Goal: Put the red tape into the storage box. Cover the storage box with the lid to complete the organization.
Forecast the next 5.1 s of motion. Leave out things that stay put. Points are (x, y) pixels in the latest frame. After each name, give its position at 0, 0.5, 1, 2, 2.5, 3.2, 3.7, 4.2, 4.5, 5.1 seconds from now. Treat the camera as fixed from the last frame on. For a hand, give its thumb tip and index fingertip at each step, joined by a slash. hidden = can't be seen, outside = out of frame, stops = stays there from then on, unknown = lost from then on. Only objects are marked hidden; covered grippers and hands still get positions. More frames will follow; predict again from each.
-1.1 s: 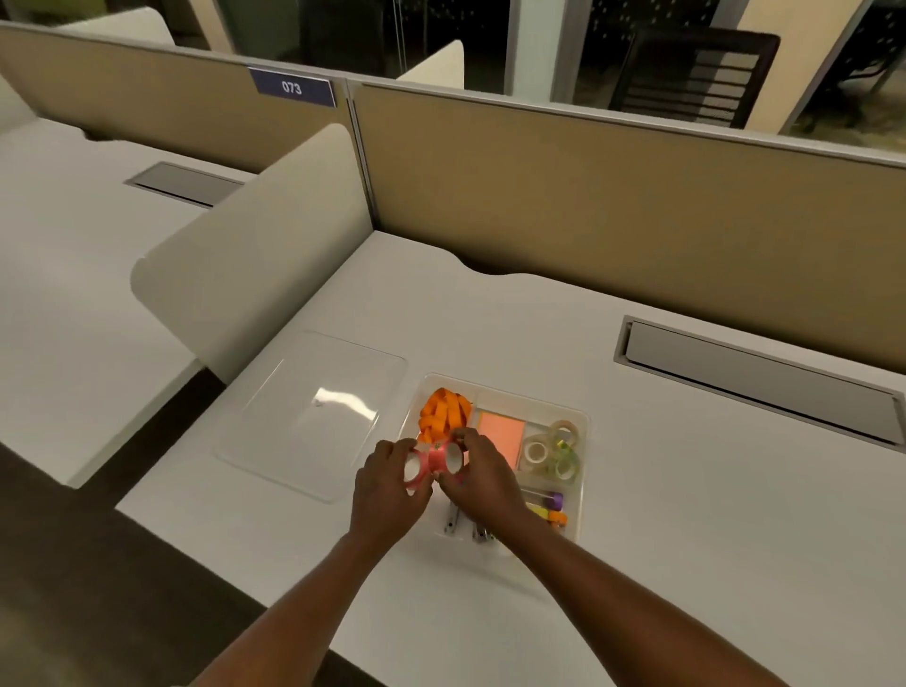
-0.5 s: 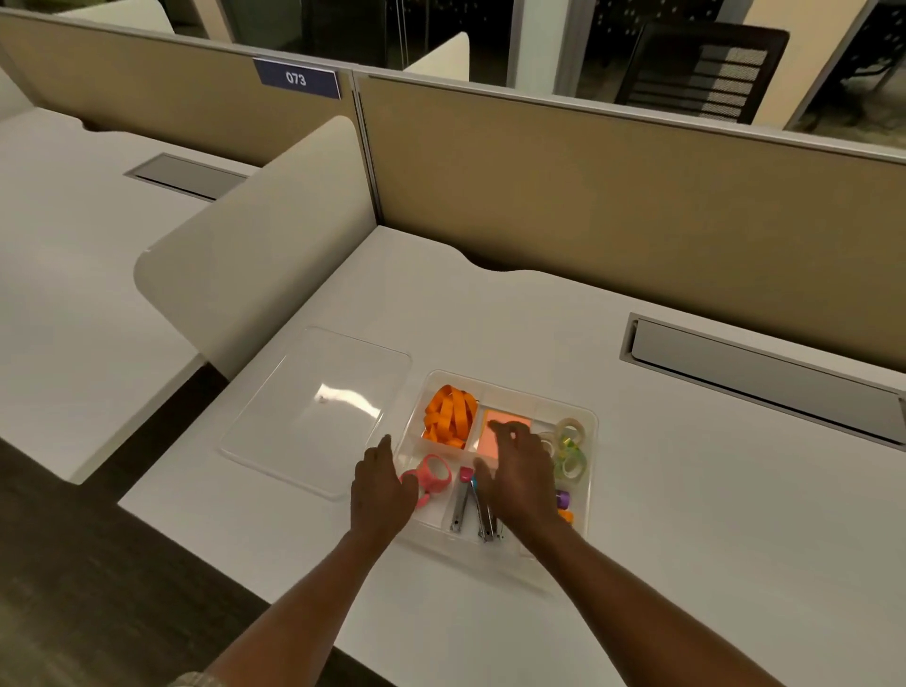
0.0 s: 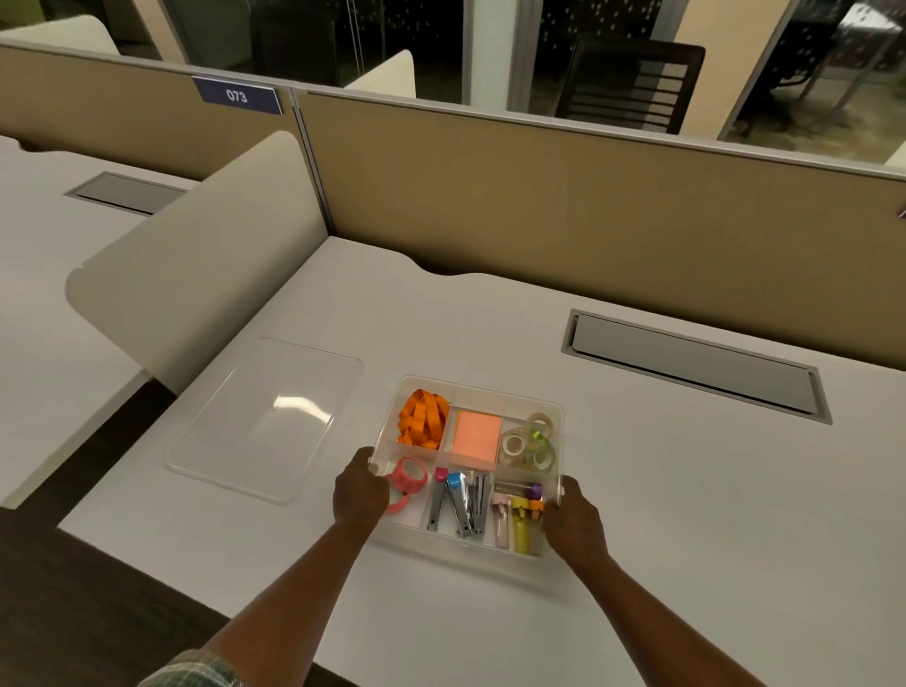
clear compartment storage box: (469, 472) (535, 481) stops
clear plastic lid: (266, 416) (266, 416) (266, 416) (293, 409) (464, 275) (567, 439) (553, 467) (552, 466) (563, 449) (543, 462)
left hand: (390, 474)/(379, 455) (444, 478)/(446, 458) (358, 464)/(351, 447) (329, 435)/(331, 423) (437, 360)/(429, 358) (489, 447)/(491, 418) (471, 480)/(465, 454) (472, 465)/(474, 447) (484, 443)/(482, 446) (473, 406)/(473, 419)
right hand: (554, 504)/(556, 487) (618, 510)/(630, 493) (464, 503)/(483, 450) (452, 502)/(470, 450) (502, 447)/(530, 405) (644, 495)/(647, 487) (621, 524)/(635, 511) (636, 505)/(645, 495) (665, 474)/(657, 464) (632, 407)/(629, 398)

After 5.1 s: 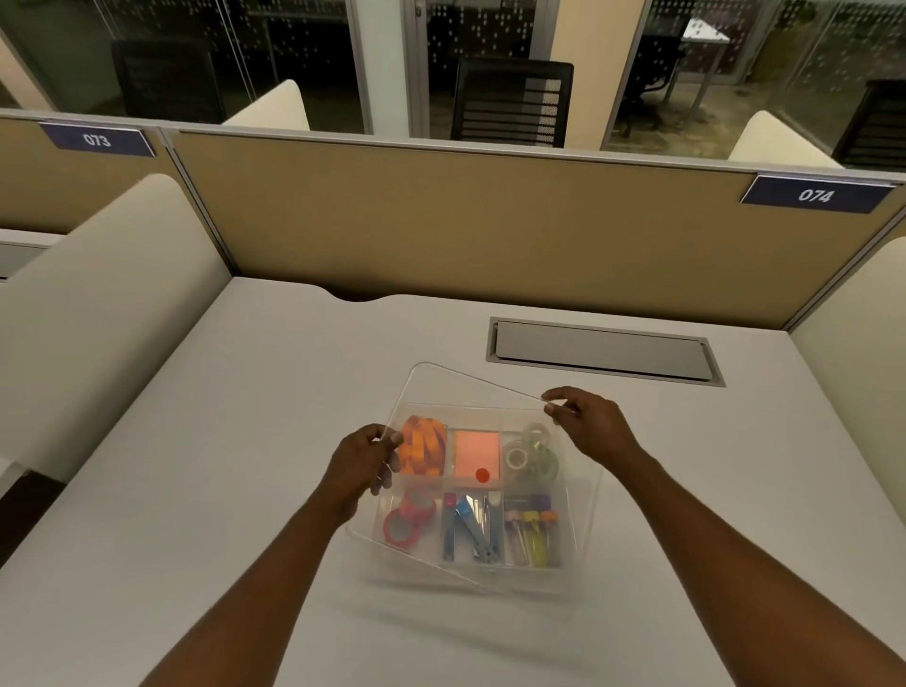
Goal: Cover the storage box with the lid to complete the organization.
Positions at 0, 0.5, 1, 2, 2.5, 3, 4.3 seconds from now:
clear compartment storage box: (474, 494) (474, 494) (474, 494) (473, 495) (475, 491) (475, 491) (267, 454)
clear plastic lid: (474, 477) (473, 484) (474, 481) (473, 483) (474, 479) (475, 477) (261, 443)
left hand: (398, 435)/(400, 448) (389, 470)/(377, 462) (388, 462)/(382, 452) (398, 398)/(397, 414) (419, 437)/(388, 421) (453, 523)/(402, 469) (296, 498)/(253, 465)
right hand: (549, 407)/(545, 398) (566, 469)/(566, 453) (570, 472)/(568, 455) (556, 402)/(548, 428) (549, 433)/(570, 431) (511, 514)/(558, 471) (315, 493)/(349, 444)

